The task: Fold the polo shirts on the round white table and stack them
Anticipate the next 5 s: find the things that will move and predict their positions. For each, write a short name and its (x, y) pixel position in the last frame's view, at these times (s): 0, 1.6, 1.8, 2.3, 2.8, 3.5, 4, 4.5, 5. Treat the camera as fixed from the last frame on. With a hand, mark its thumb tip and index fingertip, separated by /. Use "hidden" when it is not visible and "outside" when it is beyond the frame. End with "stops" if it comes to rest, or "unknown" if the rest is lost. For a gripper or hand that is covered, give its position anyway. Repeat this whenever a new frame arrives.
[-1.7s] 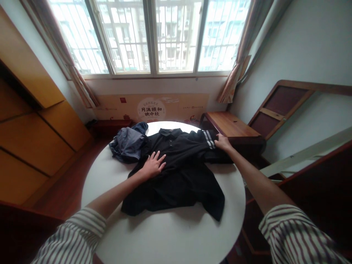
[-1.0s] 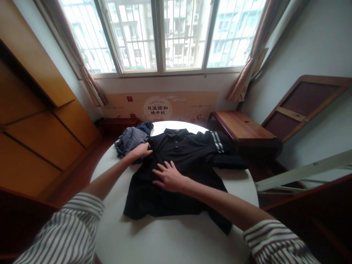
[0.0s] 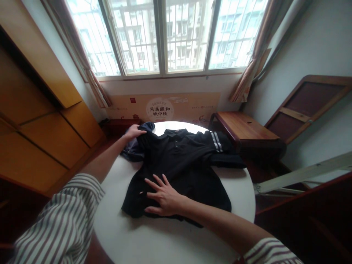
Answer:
black polo shirt with white sleeve stripes: (179, 175) (177, 177) (175, 175) (174, 174) (174, 172) (175, 179) (174, 181) (174, 178) (174, 177)
left hand: (146, 132)/(143, 131) (172, 139)/(169, 134) (171, 139)/(169, 135) (163, 192)/(170, 186) (126, 212)/(129, 213) (103, 232)/(110, 236) (152, 176)/(156, 178) (166, 161)/(167, 155) (138, 133)/(136, 133)
right hand: (147, 214)/(143, 197) (179, 162)/(177, 156) (193, 207)/(184, 198) (223, 244)/(203, 221) (235, 212)/(226, 208) (251, 233)/(247, 241) (205, 185)/(199, 187) (177, 260)/(160, 221) (164, 181)/(160, 170)

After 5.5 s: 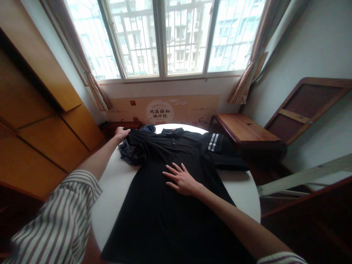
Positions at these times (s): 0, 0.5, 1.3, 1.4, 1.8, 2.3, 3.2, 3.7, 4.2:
left hand: (133, 132)/(130, 132) (168, 142)/(166, 139) (172, 138)/(169, 135) (172, 137)/(169, 135) (165, 189)/(162, 189) (127, 237)/(136, 229) (98, 235)/(99, 239) unknown
right hand: (167, 185)/(163, 174) (161, 205)/(157, 183) unknown

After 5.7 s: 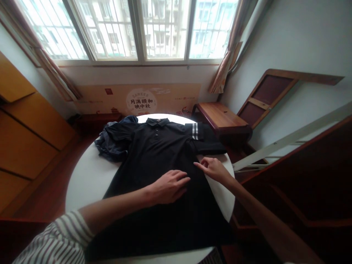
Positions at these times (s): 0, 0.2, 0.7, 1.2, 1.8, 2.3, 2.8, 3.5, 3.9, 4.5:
left hand: (186, 191)/(191, 180) (211, 234)/(217, 204) (215, 214)/(220, 213) (220, 234)/(224, 229) (217, 239)/(225, 234) (217, 238)/(223, 231) (216, 240)/(225, 233) (189, 163)/(193, 155) (186, 160)/(180, 149) unknown
right hand: (195, 164)/(203, 170) (198, 163)/(205, 170) (189, 139)/(194, 145) (187, 138)/(190, 135) (187, 130)/(189, 125) (191, 125)/(194, 120) (193, 123)/(194, 120) (194, 124)/(197, 119) unknown

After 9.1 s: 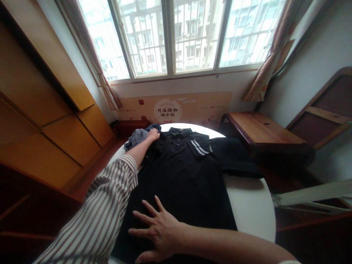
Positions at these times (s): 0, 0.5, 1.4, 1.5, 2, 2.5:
black polo shirt with white sleeve stripes: (179, 185) (178, 185) (179, 183) (179, 183) (177, 192) (175, 195)
left hand: (159, 134)/(158, 133) (155, 133)/(155, 130) (158, 157)/(164, 157) (149, 186)/(157, 186) (119, 251)/(130, 246) (108, 250)/(118, 245)
right hand: outside/(127, 233) outside/(126, 238) (139, 261)/(133, 234) (139, 254)/(140, 234) outside/(167, 248) outside

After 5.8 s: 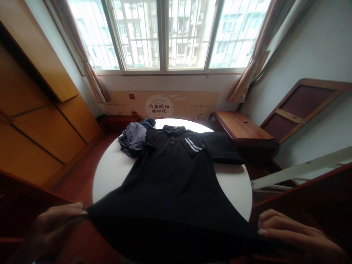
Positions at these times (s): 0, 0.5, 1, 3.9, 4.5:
left hand: (76, 215)/(82, 214) (120, 182)/(123, 185) (153, 131)/(150, 128) unknown
right hand: (280, 242)/(253, 237) (222, 174)/(216, 174) (195, 128)/(196, 129) (218, 195)/(213, 192) (165, 216)/(160, 189)

